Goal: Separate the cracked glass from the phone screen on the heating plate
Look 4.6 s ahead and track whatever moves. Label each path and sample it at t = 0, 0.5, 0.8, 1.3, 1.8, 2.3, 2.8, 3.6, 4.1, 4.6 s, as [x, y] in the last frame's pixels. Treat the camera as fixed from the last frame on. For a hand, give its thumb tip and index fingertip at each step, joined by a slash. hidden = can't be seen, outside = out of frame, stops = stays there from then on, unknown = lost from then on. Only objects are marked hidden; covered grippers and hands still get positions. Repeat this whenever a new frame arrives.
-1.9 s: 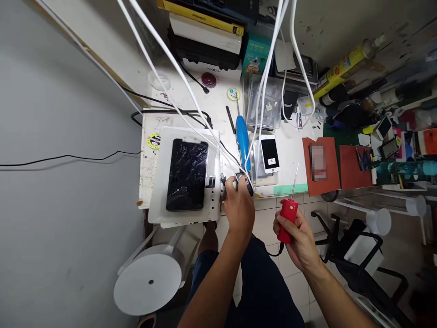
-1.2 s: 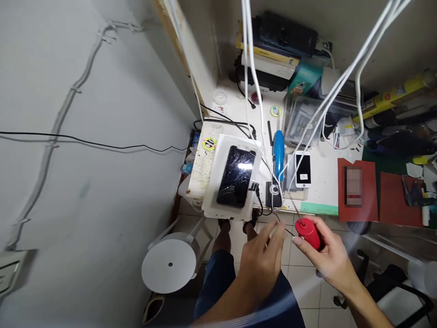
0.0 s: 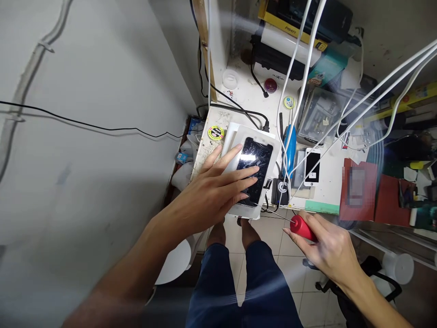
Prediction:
red rotary tool with thin metal rod: [301, 228] [300, 228] [302, 228] [300, 229] [297, 229] [300, 227] [295, 230] [304, 228] [298, 259] [286, 273]
left hand: [242, 191]/[260, 183] [243, 192]/[261, 182] [243, 193]/[260, 181] [244, 192]/[261, 182] [243, 192]/[259, 182] [243, 192]/[259, 182] [243, 191]/[258, 181] [239, 189]/[260, 181] [237, 250]/[253, 244] [199, 276]/[225, 265]
right hand: [292, 230]/[295, 214] [291, 233]/[295, 216] [292, 232]/[296, 218] [290, 233]/[294, 219] [288, 234]/[292, 219] [290, 231]/[295, 217] [287, 234]/[292, 219] [290, 232]/[297, 223] [288, 265]/[289, 248] [283, 279]/[280, 254]

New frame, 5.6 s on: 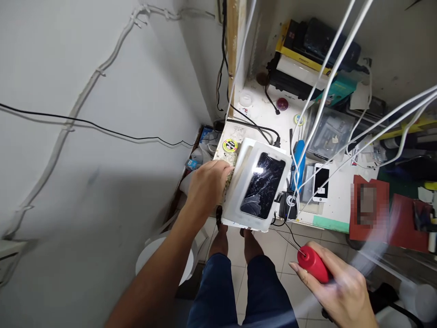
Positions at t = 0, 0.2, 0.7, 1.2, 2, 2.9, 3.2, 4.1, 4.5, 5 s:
red rotary tool with thin metal rod: [311, 262] [314, 258] [305, 242] [303, 232] [306, 238] [309, 242] [307, 246] [302, 236] [309, 243] [312, 266]
left hand: [229, 167]/[230, 174] [225, 171]/[229, 178] [228, 170]/[230, 173] [248, 197]/[268, 186] [254, 206]/[270, 189] [254, 204]/[269, 188] [254, 205]/[269, 189] [254, 205]/[270, 188] [254, 207]/[268, 189] [267, 241]/[277, 232]
right hand: [299, 263]/[306, 250] [299, 259]/[305, 246] [291, 245]/[298, 234] [290, 234]/[298, 223] [295, 241]/[300, 228] [299, 245]/[304, 233] [296, 250]/[302, 237] [291, 240]/[296, 226] [297, 246]/[303, 233] [299, 269]/[303, 257]

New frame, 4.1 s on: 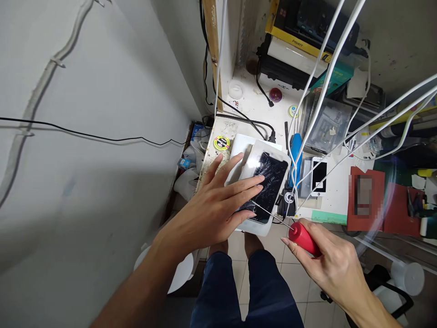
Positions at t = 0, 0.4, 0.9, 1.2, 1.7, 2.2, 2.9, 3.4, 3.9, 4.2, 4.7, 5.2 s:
red rotary tool with thin metal rod: [302, 237] [309, 243] [313, 269] [312, 310] [318, 285] [315, 272] [302, 234] [302, 242] [309, 241] [309, 243] [309, 244] [308, 246]
left hand: [250, 209]/[266, 190] [250, 211]/[264, 191] [265, 249]/[276, 238] [239, 312]/[251, 303] [201, 197]/[203, 212] [207, 172]/[215, 164] [232, 200]/[265, 193] [239, 201]/[264, 193] [234, 199]/[264, 193] [242, 201]/[264, 194] stops
right hand: [290, 241]/[296, 226] [297, 247]/[303, 233] [301, 273]/[304, 259] [319, 321]/[304, 283] [307, 286]/[311, 272] [302, 274]/[307, 260] [292, 239]/[296, 225] [293, 247]/[296, 226] [299, 245]/[302, 228] [300, 245]/[303, 229] [299, 248]/[303, 232] [298, 250]/[302, 233]

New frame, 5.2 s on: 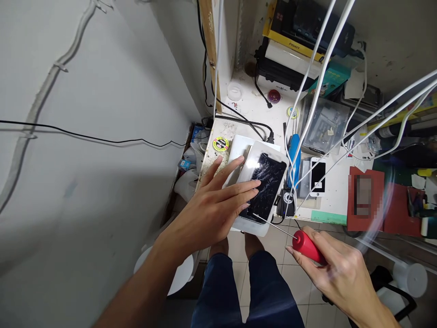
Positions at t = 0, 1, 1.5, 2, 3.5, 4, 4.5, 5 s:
red rotary tool with thin metal rod: [306, 246] [304, 246] [312, 246] [315, 280] hidden hidden [380, 307] [311, 219]
cracked black phone screen: [264, 189] [264, 188] [264, 188] [264, 189] [272, 191] [263, 188] [259, 188] [258, 190]
left hand: [242, 201]/[263, 194] [242, 200]/[262, 194] [241, 200]/[261, 196] [248, 269]/[264, 266] [250, 195]/[274, 185] [244, 190]/[258, 174] [240, 192]/[251, 173] [241, 197]/[254, 182]
right hand: [297, 250]/[301, 233] [294, 251]/[298, 231] [302, 250]/[305, 234] [304, 284]/[304, 268] unknown

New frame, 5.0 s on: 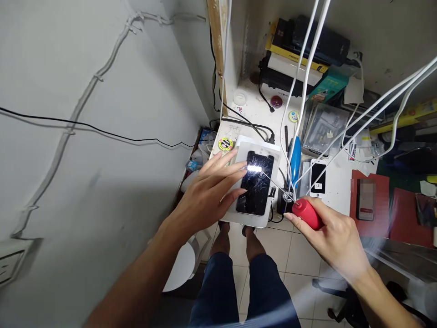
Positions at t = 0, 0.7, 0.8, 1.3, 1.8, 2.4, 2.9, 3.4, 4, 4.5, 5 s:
red rotary tool with thin metal rod: [306, 213] [304, 236] [303, 236] [305, 240] [303, 239] [303, 241] [304, 241] [299, 240] [296, 240] [294, 236] [296, 243]
left hand: [240, 189]/[251, 174] [244, 196]/[260, 191] stops
right hand: [289, 218]/[299, 210] [294, 240]/[298, 223] [294, 239]/[298, 223] [297, 243]/[301, 228] [295, 241]/[299, 227] [294, 246]/[300, 228] [294, 245]/[300, 229] [290, 245]/[296, 228] [287, 243]/[292, 228] [286, 240]/[291, 225] [287, 246]/[291, 228]

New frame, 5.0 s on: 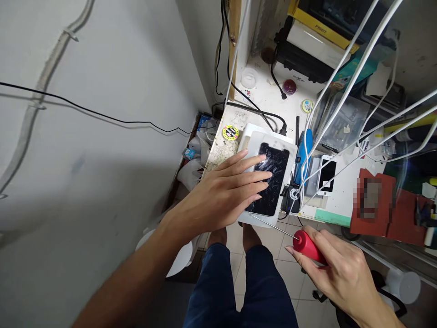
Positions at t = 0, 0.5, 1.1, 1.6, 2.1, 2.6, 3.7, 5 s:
red rotary tool with thin metal rod: [307, 246] [306, 227] [309, 231] [307, 235] [306, 240] [310, 244] [312, 245] [320, 249]
left hand: [254, 194]/[271, 191] [240, 184]/[270, 190] [241, 184]/[270, 189] [241, 185]/[271, 189] [241, 184]/[270, 189] [242, 185]/[272, 189] [251, 189]/[279, 189] [227, 155]/[234, 161]
right hand: [297, 249]/[302, 230] [294, 229]/[302, 215] [297, 234]/[304, 216] [295, 239]/[302, 219] [296, 242]/[301, 223] [300, 246]/[304, 227] [303, 247]/[307, 229] [305, 253]/[311, 237]

